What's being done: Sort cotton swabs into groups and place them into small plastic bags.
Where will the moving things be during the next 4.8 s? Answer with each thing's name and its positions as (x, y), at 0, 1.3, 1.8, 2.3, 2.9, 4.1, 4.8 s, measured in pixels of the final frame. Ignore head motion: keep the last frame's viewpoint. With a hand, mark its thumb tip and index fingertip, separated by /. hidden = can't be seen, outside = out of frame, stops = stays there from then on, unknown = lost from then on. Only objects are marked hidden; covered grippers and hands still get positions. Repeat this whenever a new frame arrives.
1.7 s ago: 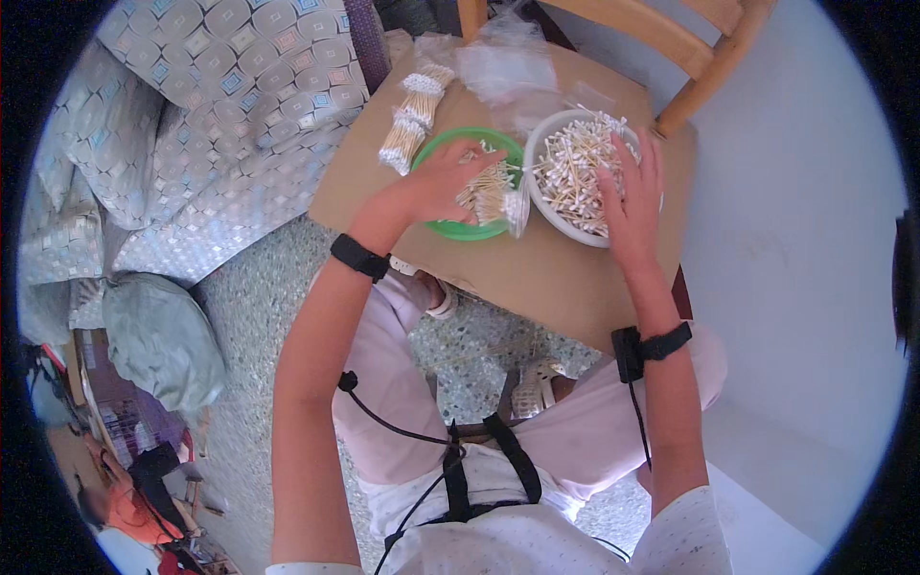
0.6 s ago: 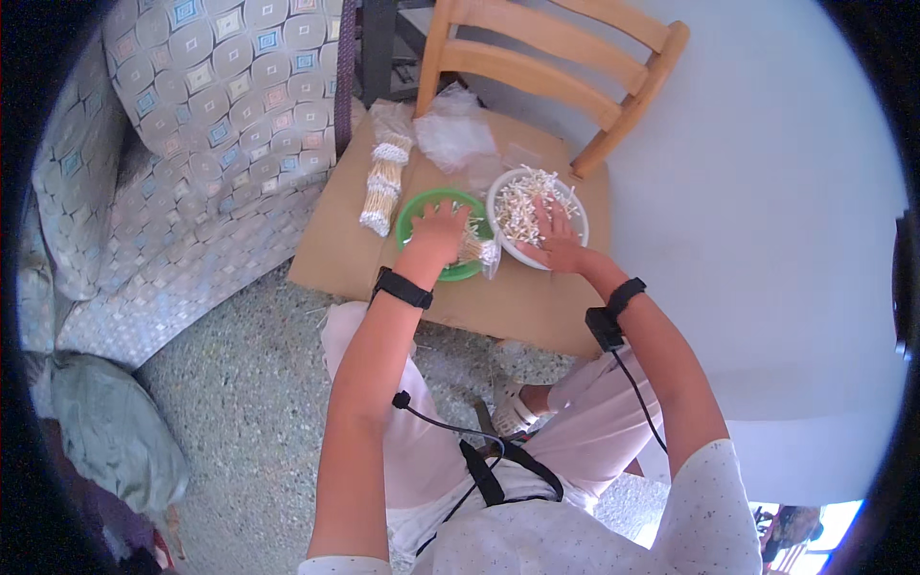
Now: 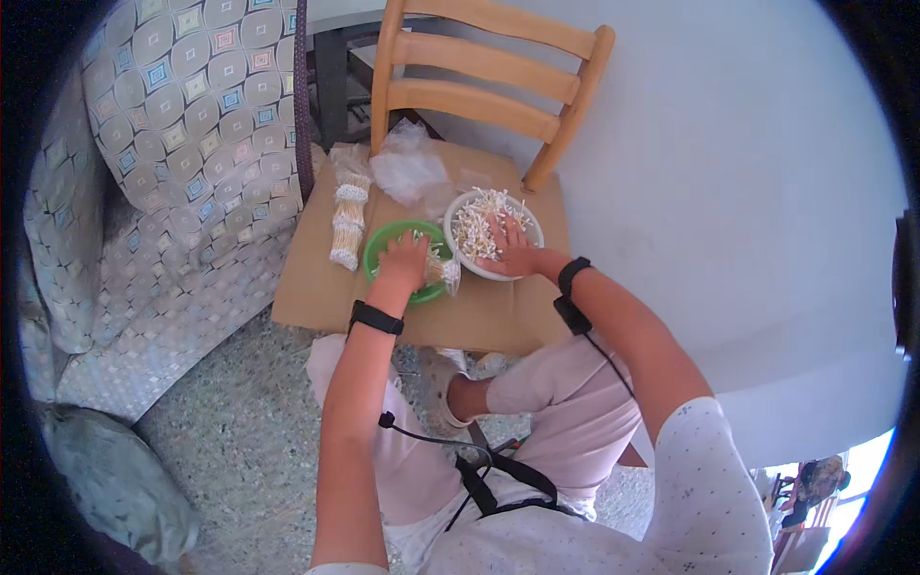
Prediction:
left hand: (416, 285)/(423, 241) (402, 287)/(408, 255) (410, 283)/(412, 253) (407, 273)/(409, 256) (437, 264)/(423, 244) (440, 211)/(443, 207) (448, 201)/(451, 198)

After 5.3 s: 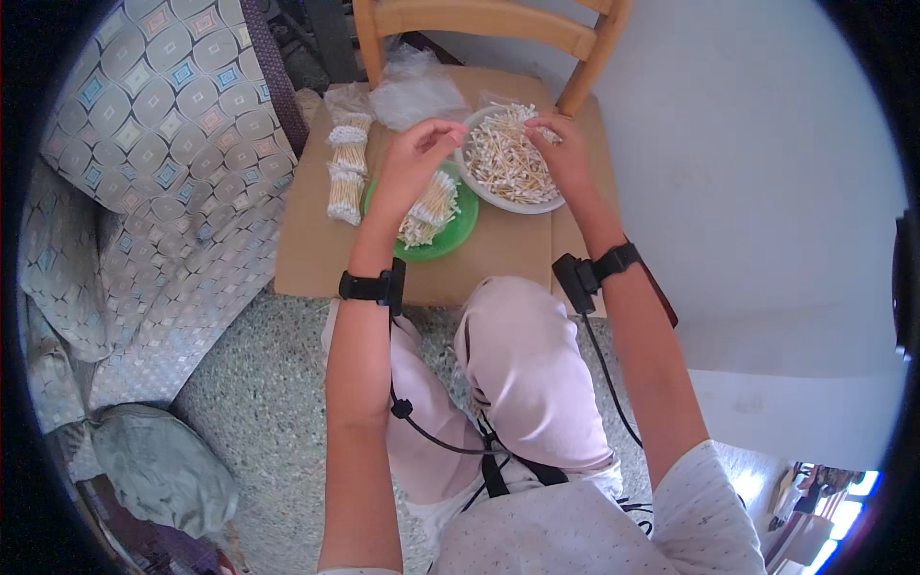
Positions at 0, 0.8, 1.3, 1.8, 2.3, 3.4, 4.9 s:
wooden cotton swab: hidden hidden (487, 127) (481, 163) (446, 142) (462, 143) (504, 132)
left hand: (459, 136)/(465, 132) (493, 163)/(492, 152) (459, 127)/(464, 123) (459, 158)/(464, 155) (438, 146)/(439, 145) (444, 147)/(447, 143) (447, 169)/(445, 159)
right hand: (525, 134)/(526, 120) (560, 138)/(560, 131) (531, 161)/(518, 159) (510, 146)/(494, 138) (473, 150)/(464, 149) (484, 146)/(480, 134) (514, 125)/(530, 117)

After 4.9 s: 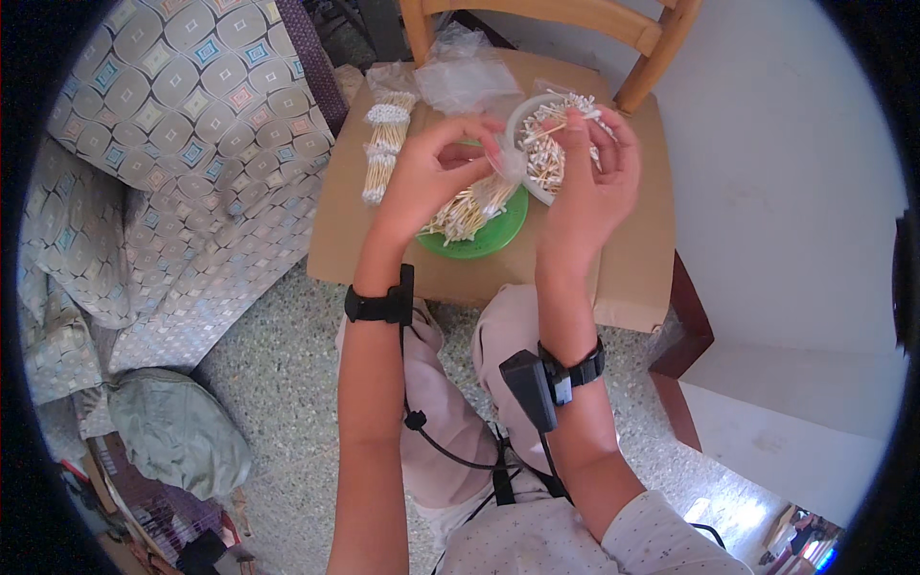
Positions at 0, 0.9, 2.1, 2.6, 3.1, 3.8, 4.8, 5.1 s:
small clear bag of cotton swabs: (490, 188) (481, 185) (468, 185) (504, 213) (508, 209) (526, 212) stops
wooden cotton swab: (558, 126) (499, 128) hidden hidden hidden hidden hidden hidden
left hand: (492, 161)/(491, 149) (481, 156)/(477, 146) (471, 159)/(468, 148) (512, 207)/(505, 195) (517, 203)/(507, 182) (520, 158)/(518, 145) (487, 135)/(496, 140) (510, 168)/(509, 170)
right hand: (569, 120)/(587, 111) (505, 132)/(511, 114) (541, 122)/(526, 94) (663, 164)/(607, 112) (692, 176)/(650, 129) (650, 171)/(639, 143) (539, 167)/(543, 160) (554, 174)/(556, 174)

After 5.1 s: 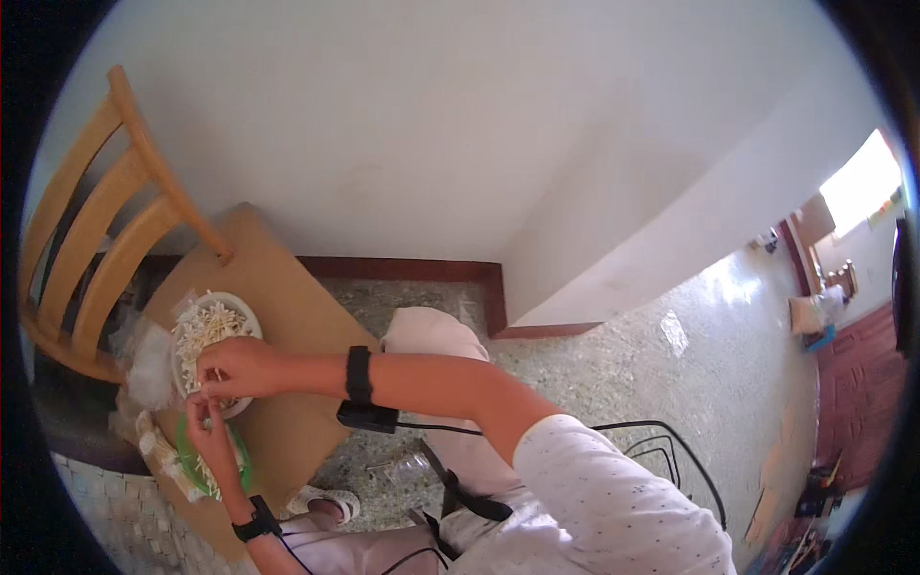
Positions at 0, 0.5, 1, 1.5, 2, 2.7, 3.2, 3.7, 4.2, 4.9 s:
small clear bag of cotton swabs: (215, 447) (215, 447) (215, 447) (215, 447) (215, 447) (228, 434) (222, 435) (215, 433) (198, 425) (198, 386)
wooden cotton swab: hidden hidden (221, 350) (216, 353) (219, 338) (220, 378) (222, 380) (220, 382) hidden hidden
left hand: (211, 398)/(214, 396) (235, 377)/(234, 372) (231, 374)/(227, 370) (209, 366)/(209, 357) (201, 376)/(197, 368) (232, 412)/(207, 386) (222, 406)/(213, 393) (212, 402)/(209, 399) (191, 389)/(188, 384) (168, 381)/(172, 371)
right hand: (214, 390)/(220, 381) (233, 371)/(227, 365) (221, 351)/(221, 350) (228, 349)/(224, 346) (218, 323)/(212, 320) (224, 365)/(217, 365) (222, 370)/(220, 370) (221, 376)/(217, 365) (218, 386)/(213, 385) (225, 409)/(201, 357)

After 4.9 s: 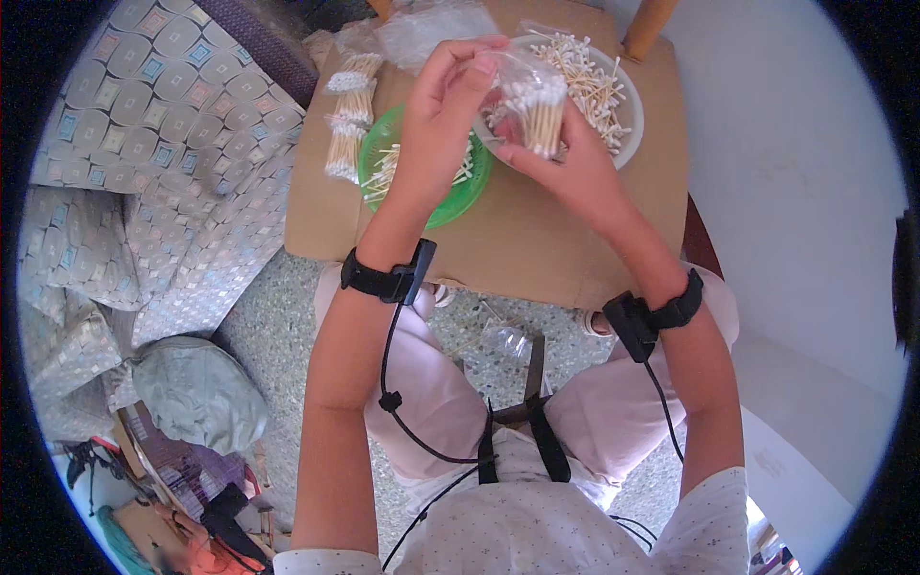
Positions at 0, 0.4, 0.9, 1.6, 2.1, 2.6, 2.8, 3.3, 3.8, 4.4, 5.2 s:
small clear bag of cotton swabs: (538, 109) (529, 116) (540, 113) (536, 122) (529, 131) (540, 132) (542, 133) (543, 128) (532, 127) (531, 134) (536, 136)
left hand: (482, 58)/(493, 57) (479, 74)/(498, 81) (498, 100)/(500, 81) (503, 122)/(502, 97) (506, 136)/(492, 111) (521, 138)/(508, 120) (520, 145)/(512, 123) (528, 129)/(522, 121) (509, 102)/(509, 97) (516, 119)/(507, 116) (514, 98)/(513, 102)
right hand: (502, 153)/(526, 83) (516, 154)/(509, 149) (525, 145)/(517, 145) (518, 153)/(500, 127) (513, 167)/(496, 129) (523, 169)/(505, 134) (524, 173)/(502, 137) (522, 169)/(504, 135) (516, 172)/(506, 169) (514, 174)/(500, 163) (568, 101)/(511, 149)

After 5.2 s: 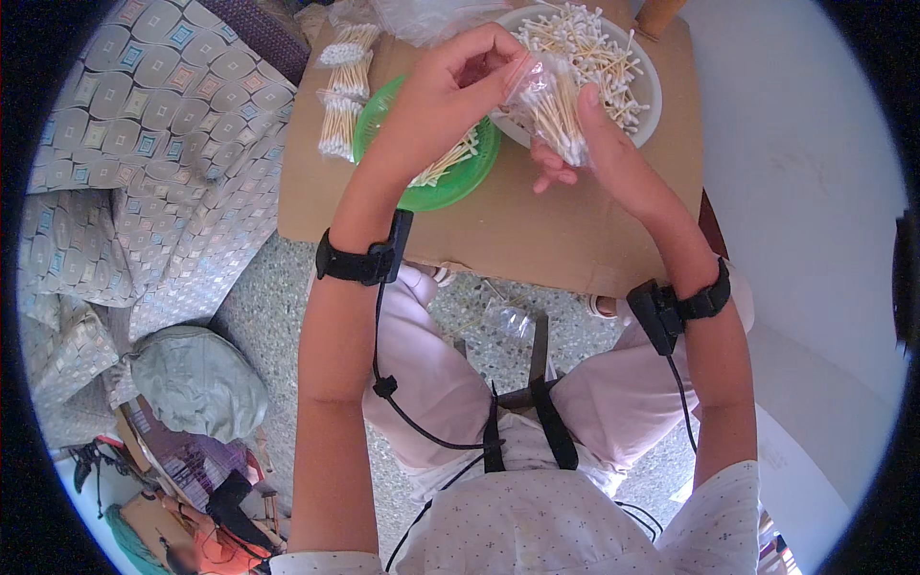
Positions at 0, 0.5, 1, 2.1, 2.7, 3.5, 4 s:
small clear bag of cotton swabs: (553, 111) (558, 110) (559, 106) (561, 104) (562, 105) (588, 98) (527, 94)
left hand: (527, 69)/(525, 73) (528, 70)/(527, 62) (515, 58)/(517, 50) (518, 60)/(520, 43) (529, 63)/(542, 64) (511, 39)/(518, 42) (484, 19)/outside
right hand: (587, 74)/(520, 124) (594, 69)/(520, 117) (602, 67)/(516, 109) (609, 65)/(513, 109) (619, 64)/(515, 116) (682, 72)/(588, 45) (540, 118)/(509, 84)

